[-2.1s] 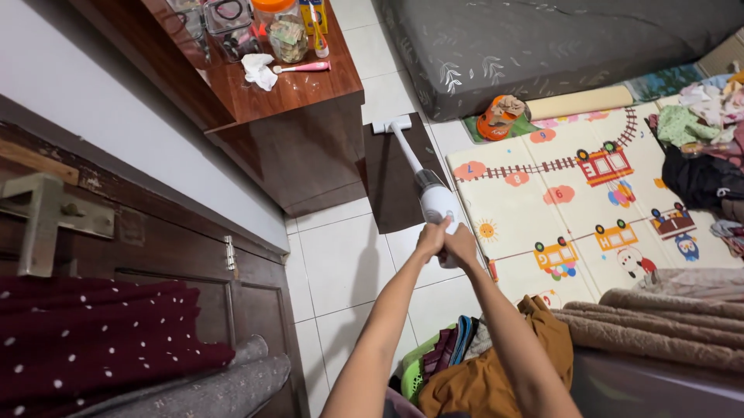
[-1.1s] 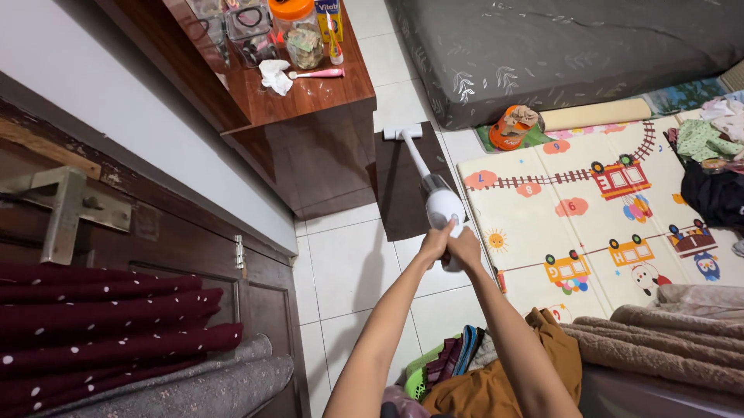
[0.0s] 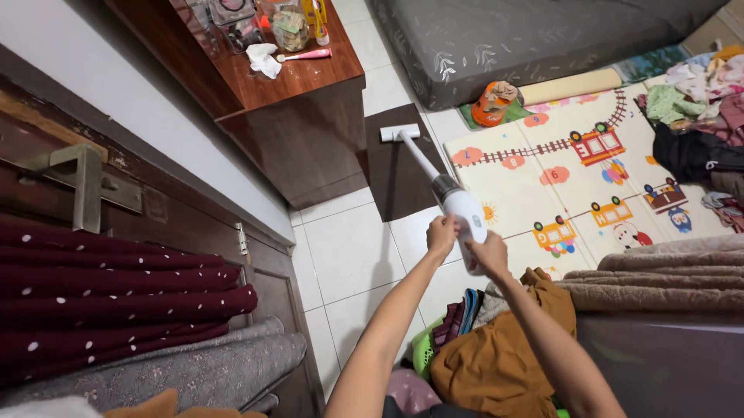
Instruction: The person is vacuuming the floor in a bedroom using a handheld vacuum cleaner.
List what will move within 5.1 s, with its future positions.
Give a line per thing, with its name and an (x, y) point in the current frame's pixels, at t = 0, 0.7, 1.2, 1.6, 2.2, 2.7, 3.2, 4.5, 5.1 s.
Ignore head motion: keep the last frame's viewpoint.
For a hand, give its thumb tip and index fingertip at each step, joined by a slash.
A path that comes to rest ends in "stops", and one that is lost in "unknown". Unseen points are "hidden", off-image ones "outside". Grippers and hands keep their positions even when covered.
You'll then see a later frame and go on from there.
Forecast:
white handheld vacuum cleaner: (446, 190) (435, 182) (434, 171) (438, 163) (453, 147) (449, 212) (431, 207) (429, 161) (434, 208)
left hand: (455, 211)/(459, 222) (452, 215)/(448, 230) (445, 208)/(446, 223) (448, 202)/(450, 213) (452, 201)/(459, 204) (468, 236)/(468, 259) (452, 241)/(449, 255) (431, 212)/(442, 217) (461, 237)/(462, 257)
right hand: (467, 241)/(473, 242) (440, 225)/(464, 218) (438, 213)/(454, 211) (447, 200)/(455, 198) (474, 205)/(478, 197) (474, 271)/(476, 263) (443, 251)/(453, 249) (453, 210)/(452, 212) (461, 261)/(463, 254)

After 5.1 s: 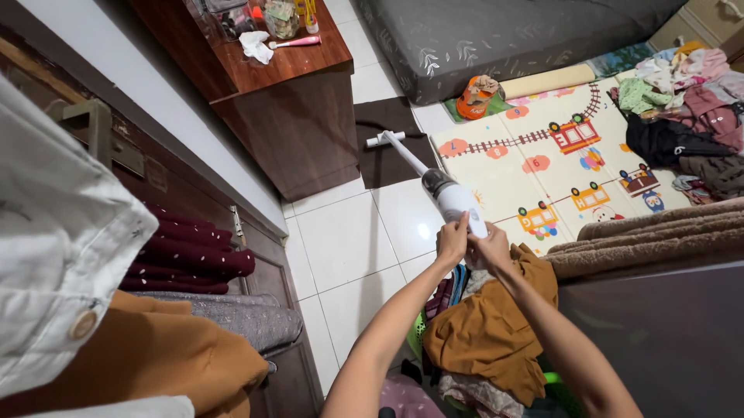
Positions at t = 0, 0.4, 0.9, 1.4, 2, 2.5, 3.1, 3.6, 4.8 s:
white handheld vacuum cleaner: (438, 185) (424, 193) (434, 207) (423, 190) (433, 182) (459, 174) (489, 146) (478, 136) (460, 138)
dark brown floor mat: (393, 145) (394, 142) (395, 140) (393, 134) (388, 136) (395, 140) (397, 128) stops
left hand: (466, 210)/(467, 230) (450, 223)/(438, 238) (462, 236)/(455, 252) (444, 213)/(435, 230) (462, 204)/(460, 225) (499, 201)/(488, 222) (527, 188)/(511, 207) (505, 176)/(492, 194) (475, 170)/(469, 186)
right hand: (468, 233)/(469, 227) (442, 244)/(455, 240) (453, 258)/(467, 254) (434, 231)/(448, 231) (455, 224)/(463, 224) (488, 221)/(492, 226) (512, 207)/(516, 211) (487, 186)/(491, 193) (463, 177)/(474, 182)

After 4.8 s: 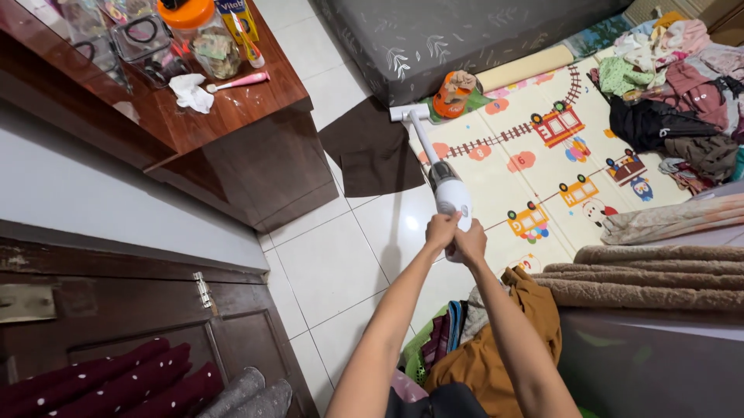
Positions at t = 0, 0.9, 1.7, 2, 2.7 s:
white handheld vacuum cleaner: (443, 178) (450, 181) (445, 170) (442, 174) (386, 121)
left hand: (463, 212)/(458, 228) (476, 218)/(473, 229) (466, 205)/(465, 221) (459, 211)/(456, 223) (390, 145)/(376, 137)
right hand: (452, 222)/(463, 223) (469, 220)/(479, 225) (458, 211)/(471, 210) (450, 219)/(466, 220) (378, 155)/(380, 138)

